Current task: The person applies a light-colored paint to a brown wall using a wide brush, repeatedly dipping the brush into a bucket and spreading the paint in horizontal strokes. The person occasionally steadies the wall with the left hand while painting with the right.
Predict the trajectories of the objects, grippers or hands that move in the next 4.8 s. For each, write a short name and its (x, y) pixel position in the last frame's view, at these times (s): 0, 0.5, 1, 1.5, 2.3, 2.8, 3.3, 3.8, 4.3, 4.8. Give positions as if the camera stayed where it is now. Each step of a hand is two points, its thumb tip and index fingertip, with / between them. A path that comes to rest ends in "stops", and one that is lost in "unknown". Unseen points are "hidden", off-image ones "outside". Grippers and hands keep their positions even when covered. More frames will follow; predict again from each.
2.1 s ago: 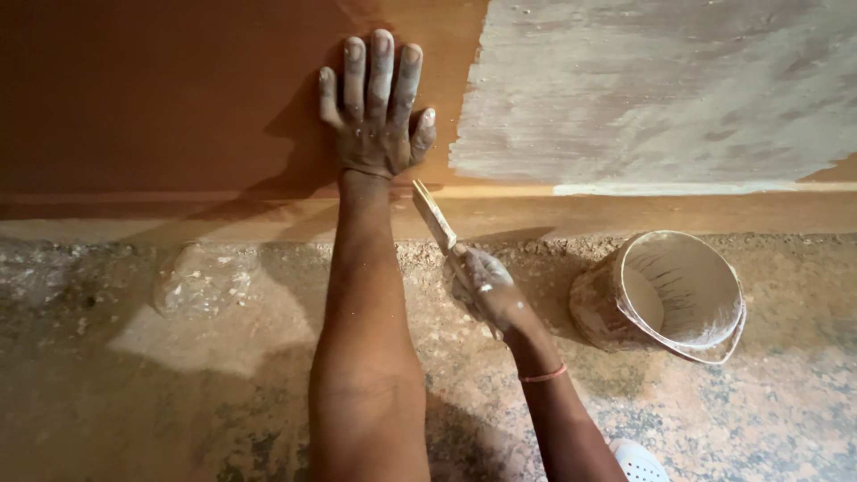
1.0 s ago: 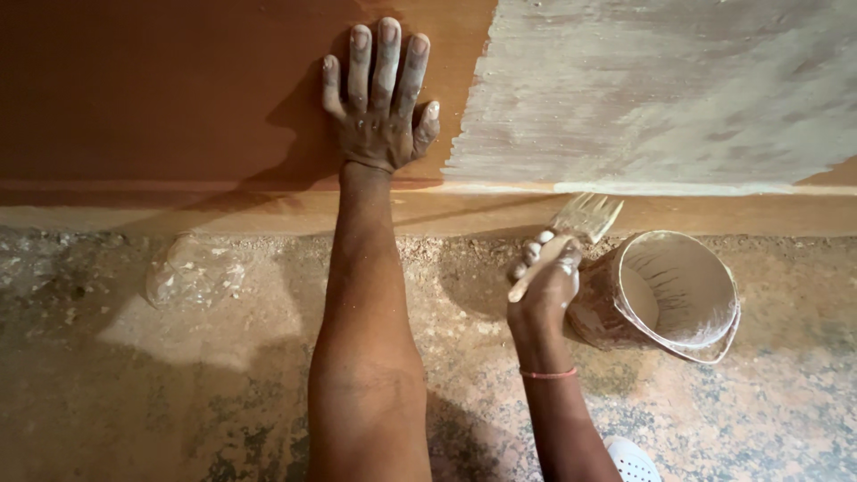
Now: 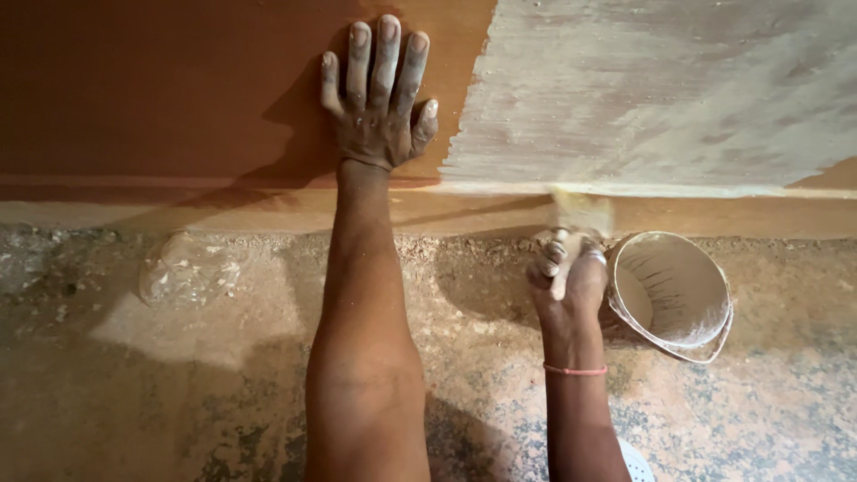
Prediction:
wide wooden paintbrush: (574, 233) (436, 244) (587, 218) (482, 215) (516, 196) (499, 192) (619, 196) (686, 219) (581, 206) (595, 187)
right hand: (587, 238)/(562, 229) (462, 259)/(439, 270) (576, 234)/(549, 240) (507, 253)/(508, 248) (531, 208)/(505, 225) (516, 207)/(490, 227) (634, 213)/(600, 222) (675, 233)/(646, 226) (602, 220)/(573, 236) (630, 203)/(602, 218)

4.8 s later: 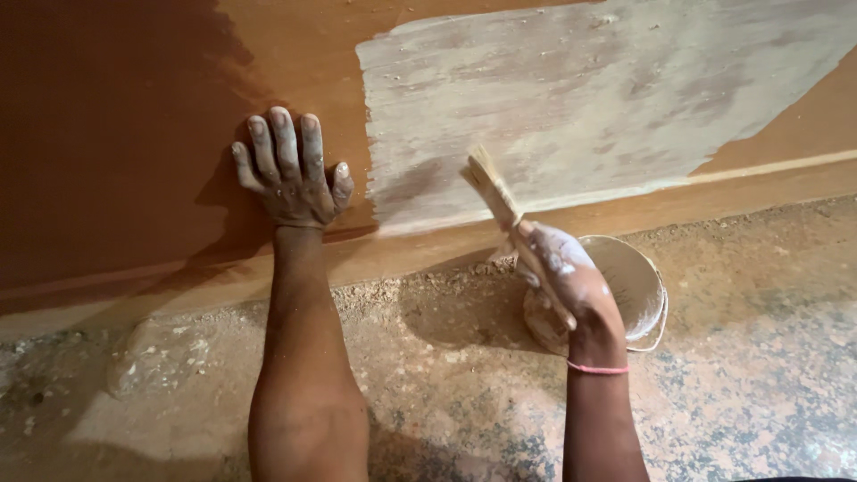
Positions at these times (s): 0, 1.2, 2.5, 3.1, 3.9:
wide wooden paintbrush: (506, 212) (520, 120) (540, 246) (569, 279) (642, 250)
left hand: (339, 163)/(307, 114) (337, 165)/(305, 116) (333, 167)/(301, 116) (321, 168)/(284, 118) (324, 171)/(288, 123)
right hand: (537, 221)/(519, 238) (545, 154)/(510, 172) (592, 267)/(619, 257) (569, 293)/(561, 288) (655, 228)/(659, 230)

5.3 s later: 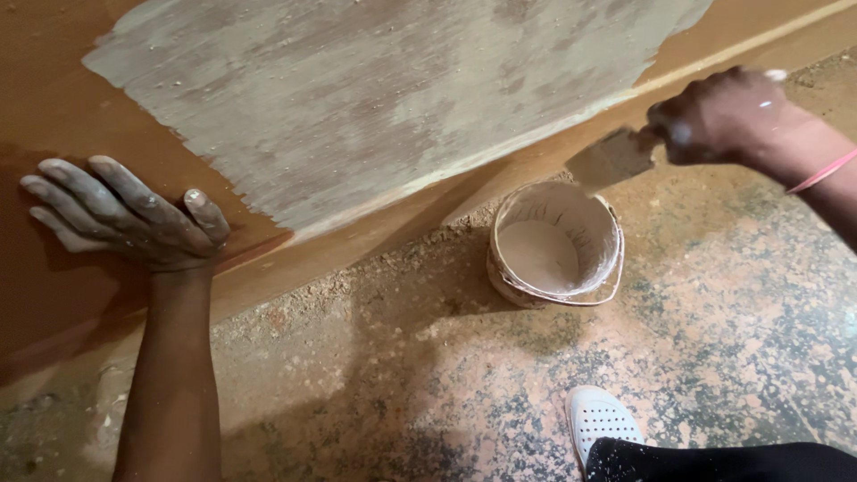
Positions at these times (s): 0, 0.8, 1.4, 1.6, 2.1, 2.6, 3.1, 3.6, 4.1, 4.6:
wide wooden paintbrush: (632, 150) (541, 174) (599, 107) (525, 141) (379, 249) (460, 139) (432, 241) (446, 168) (558, 214) (521, 231)
right hand: (678, 133)/(666, 137) (561, 188)/(566, 204) (595, 137)/(606, 145) (525, 177)/(528, 179) (408, 263)/(412, 270) (486, 158)/(489, 175) (461, 264)/(466, 262) (470, 196)/(470, 179) (583, 217)/(586, 214) (540, 239)/(538, 237)

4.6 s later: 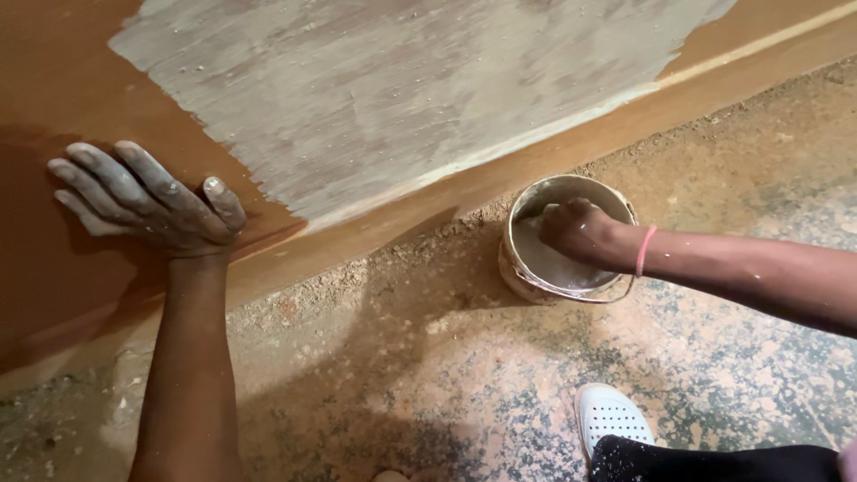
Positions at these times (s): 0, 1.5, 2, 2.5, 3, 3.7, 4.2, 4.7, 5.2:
wide wooden paintbrush: (538, 222) (589, 225) (566, 195) (417, 222) (299, 182) (456, 123) (336, 212) (313, 189) (294, 204)
left hand: (199, 183)/(121, 143) (198, 173)/(120, 133) (192, 180)/(113, 138) (184, 187)/(103, 149) (185, 185)/(117, 137) unknown
right hand: (558, 231)/(556, 228) (627, 229)/(609, 212) (617, 202)/(615, 206) (462, 264)/(464, 234) (358, 203)/(330, 180) (478, 169)/(495, 168) (373, 228)/(371, 242) (344, 204)/(355, 229) (325, 217)/(331, 240)

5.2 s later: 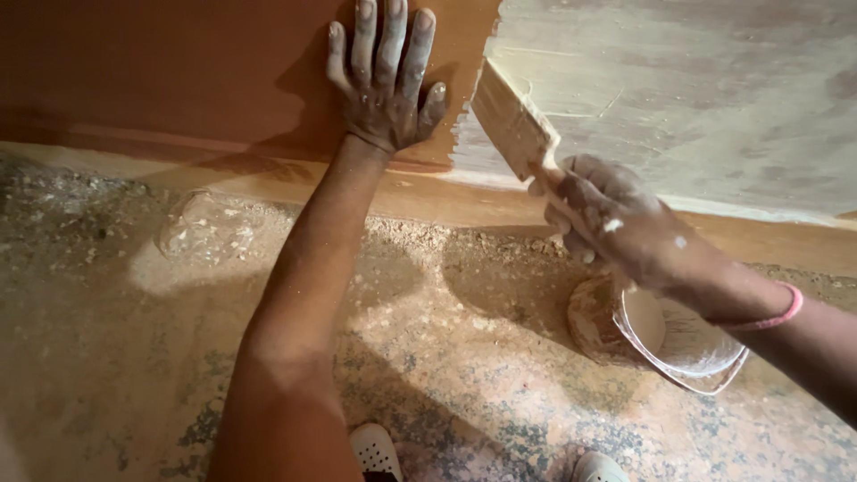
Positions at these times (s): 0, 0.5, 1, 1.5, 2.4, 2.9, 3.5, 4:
wide wooden paintbrush: (534, 147) (614, 136) (594, 195) (581, 166) (497, 187) (576, 207) (553, 166) (671, 212)
right hand: (562, 173)/(539, 195) (640, 178)/(624, 199) (615, 229)/(598, 231) (602, 198)/(583, 210) (522, 211)/(508, 223) (590, 238)/(573, 246) (572, 195)/(555, 211) (686, 244)/(667, 254)

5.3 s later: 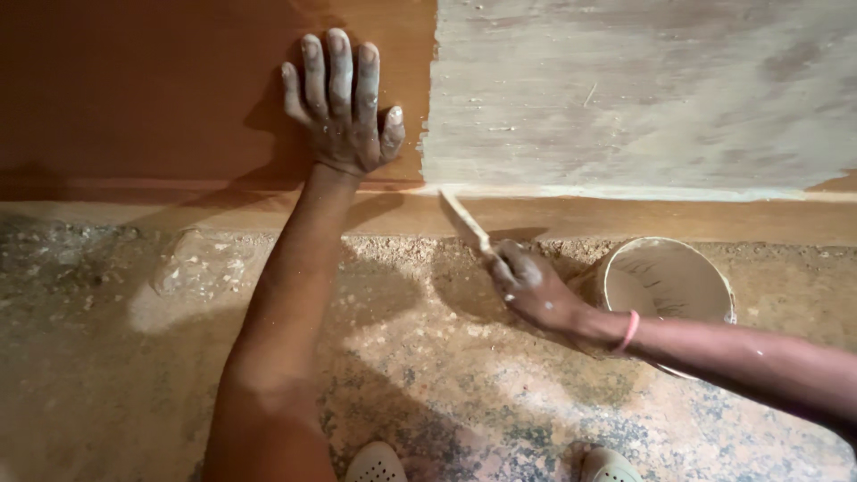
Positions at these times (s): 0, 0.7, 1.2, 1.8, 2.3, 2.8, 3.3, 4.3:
wide wooden paintbrush: (477, 236) (590, 213) (487, 232) (625, 190) (618, 215) (636, 143) (663, 205) (515, 89)
right hand: (496, 265)/(490, 275) (604, 244)/(593, 258) (513, 263)/(501, 265) (637, 224)/(623, 226) (631, 242)/(619, 258) (661, 177)/(640, 192) (678, 234)/(659, 253) (532, 105)/(526, 155)

